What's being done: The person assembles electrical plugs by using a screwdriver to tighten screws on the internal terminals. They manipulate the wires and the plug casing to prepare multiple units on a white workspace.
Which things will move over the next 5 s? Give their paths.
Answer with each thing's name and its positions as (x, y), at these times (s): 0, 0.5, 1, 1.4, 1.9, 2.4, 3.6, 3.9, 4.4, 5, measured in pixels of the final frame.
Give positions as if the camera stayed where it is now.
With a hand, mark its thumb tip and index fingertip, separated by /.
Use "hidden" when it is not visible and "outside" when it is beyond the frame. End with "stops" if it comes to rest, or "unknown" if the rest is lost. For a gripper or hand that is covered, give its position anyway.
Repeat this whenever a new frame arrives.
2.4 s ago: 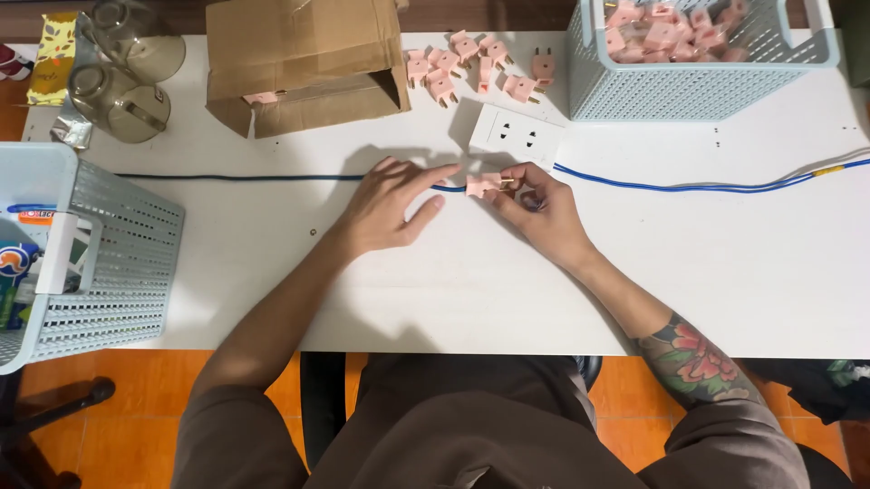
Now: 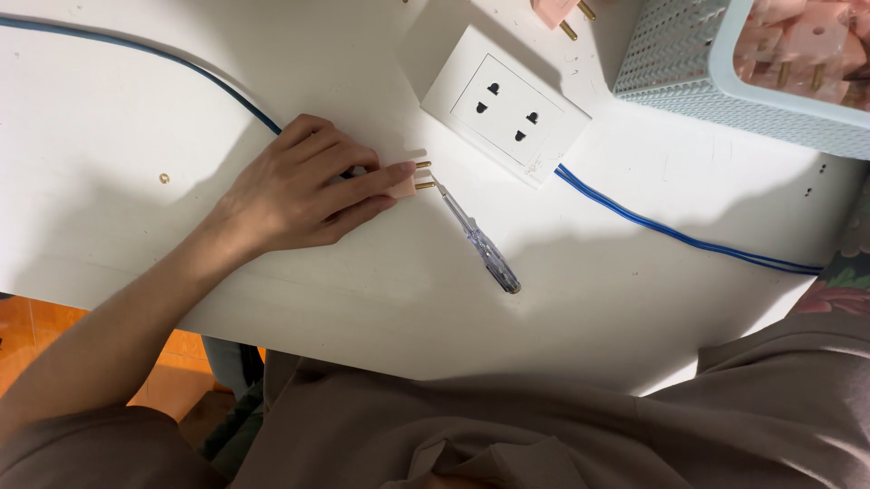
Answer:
clear-handled tester screwdriver: (483, 244) (483, 244) (483, 244) (483, 244) (483, 237) (572, 198) (429, 234) (423, 224) (427, 234) (440, 221)
pink plug body with brass pins: (405, 181) (401, 183) (405, 186) (397, 194) (389, 189) (408, 185) (418, 209) (425, 201) stops
pink plug cover: (404, 178) (399, 182) (402, 185) (396, 192) (387, 187) (406, 182) (415, 206) (426, 199) (435, 196) (434, 198)
dark blue cable: (150, 49) (119, 47) (75, 70) (40, 89) (42, 97) (60, 113) (95, 98) (105, 85) (128, 89) (124, 88)
left hand: (394, 188)/(406, 172) (390, 193)/(400, 178) (400, 208)/(414, 177) (393, 212)/(405, 185) (386, 208)/(399, 176) (401, 202)/(413, 174) (412, 227)/(407, 200) (428, 222)/(423, 192) (437, 221)/(431, 187) (430, 226)/(426, 195)

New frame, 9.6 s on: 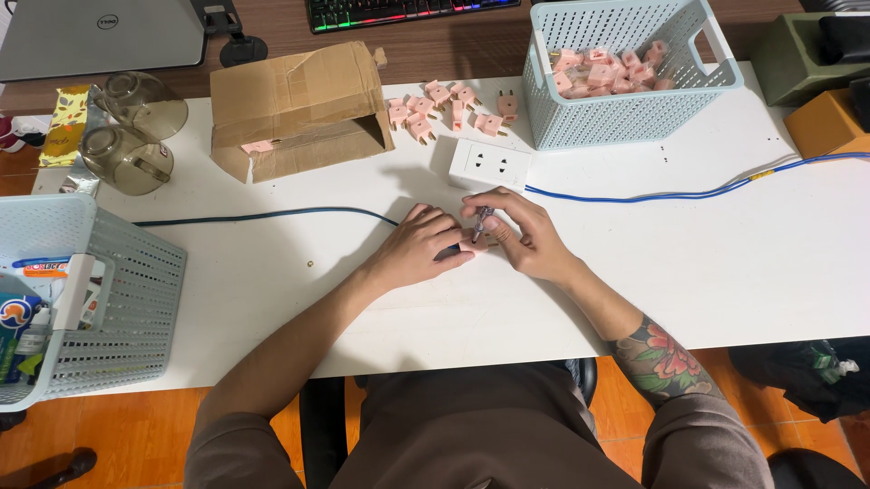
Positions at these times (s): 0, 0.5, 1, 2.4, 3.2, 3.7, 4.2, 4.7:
clear-handled tester screwdriver: (481, 221) (477, 220) (479, 222) (478, 218) (523, 194) (520, 249) (491, 265) (479, 251)
pink plug body with brass pins: (472, 242) (469, 242) (469, 243) (470, 242) (476, 240) (431, 211) (419, 202) (423, 205)
pink plug cover: (472, 240) hidden hidden hidden (476, 240) (430, 211) (418, 202) (421, 206)
dark blue cable: (296, 211) (296, 210) (297, 211) (298, 211) (296, 215) (261, 226) stops
small metal screw: hidden hidden hidden hidden hidden (434, 250) (434, 250) (419, 238)
tiny metal nut: hidden hidden hidden hidden hidden (469, 257) (443, 255) hidden
left hand: (470, 257)/(464, 243) (470, 256)/(463, 243) (471, 258)/(464, 243) (470, 257)/(464, 242) (466, 245)/(473, 231) (413, 199)/(414, 181) (398, 192)/(402, 176) (405, 196)/(408, 179)
right hand: (479, 222)/(464, 202) (471, 230)/(461, 204) (472, 231)/(462, 206) (473, 228)/(466, 198) (535, 189)/(530, 160) (488, 254)/(478, 251) (458, 263)/(442, 258) (447, 248)/(437, 240)

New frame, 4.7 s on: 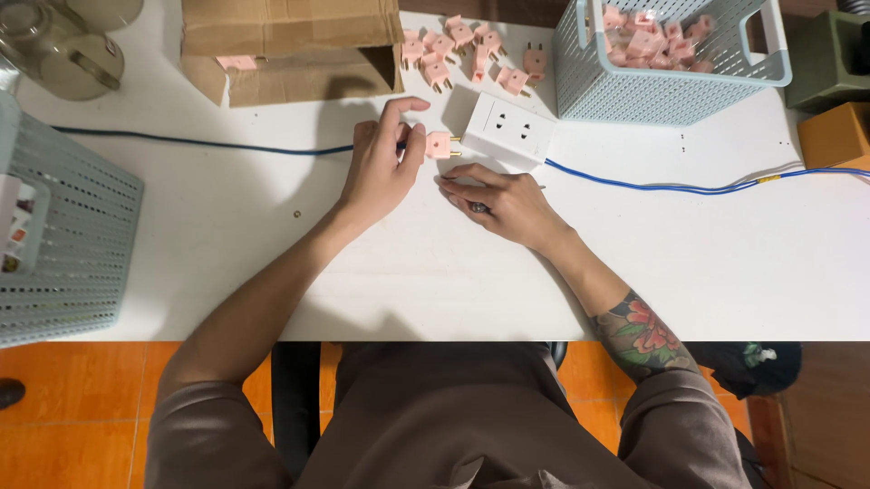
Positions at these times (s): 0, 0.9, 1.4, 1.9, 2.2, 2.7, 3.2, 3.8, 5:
clear-handled tester screwdriver: (489, 204) (509, 207) (524, 188) (518, 171) (516, 148) (521, 147) (502, 173) (501, 179) (492, 177)
pink plug body with brass pins: (438, 144) (466, 200) (468, 200) (469, 202) (470, 201) (471, 199) (473, 207) (470, 203) (467, 200)
pink plug cover: (438, 144) (468, 198) (487, 176) stops
dark blue cable: (242, 147) (263, 154) (268, 157) (269, 156) (272, 156) (272, 159) (264, 162) (262, 159) (269, 159)
left hand: (419, 131)/(426, 111) (460, 211)/(471, 182) (456, 215)/(460, 166) (466, 214)/(470, 196) (468, 214)/(472, 196) (473, 213)/(477, 188) (471, 214)/(466, 207) (472, 218)/(469, 199) (472, 212)/(453, 203)
right hand: (455, 196)/(445, 186) (469, 216)/(471, 190) (484, 196)/(487, 169) (505, 184)/(497, 156) (507, 159)/(497, 132) (511, 152)/(523, 111) (511, 174)/(504, 138) (508, 178)/(494, 155) (493, 182)/(486, 157)

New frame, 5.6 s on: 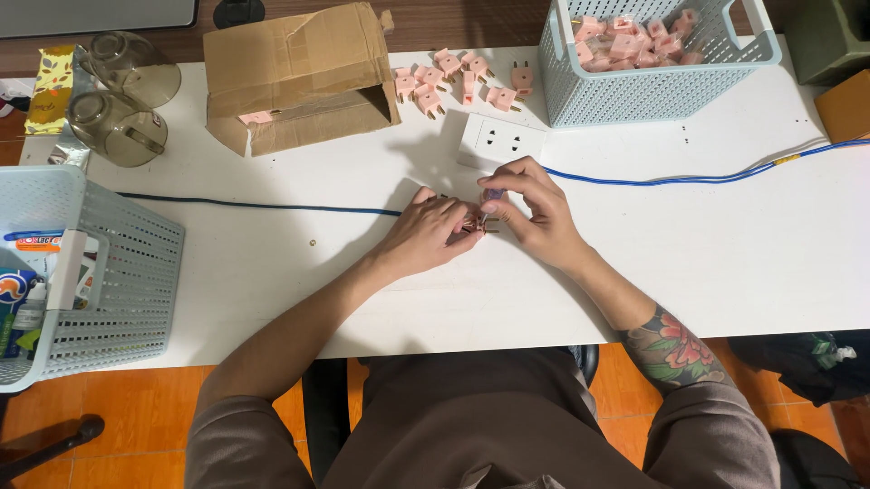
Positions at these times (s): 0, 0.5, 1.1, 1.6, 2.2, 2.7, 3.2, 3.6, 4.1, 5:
clear-handled tester screwdriver: (489, 201) (494, 189) (522, 171) (519, 179) (516, 178) (512, 177) (509, 178) (506, 180) (499, 200) (492, 198)
small pink cord clamp: hidden hidden (448, 205) (426, 198) (429, 196) stops
left hand: (482, 238)/(464, 227) (481, 235)/(461, 228) (458, 220)/(462, 195) (428, 212)/(436, 194) (469, 245)/(467, 239) (473, 242)/(471, 240) stops
right hand: (490, 203)/(484, 178) (491, 200)/(486, 162) (525, 172)/(534, 137) (522, 176)/(531, 143) (513, 178)/(526, 139) (510, 181)/(518, 142) (506, 183)/(515, 140) (500, 187)/(509, 146) (497, 204)/(492, 173) (489, 207)/(485, 172)

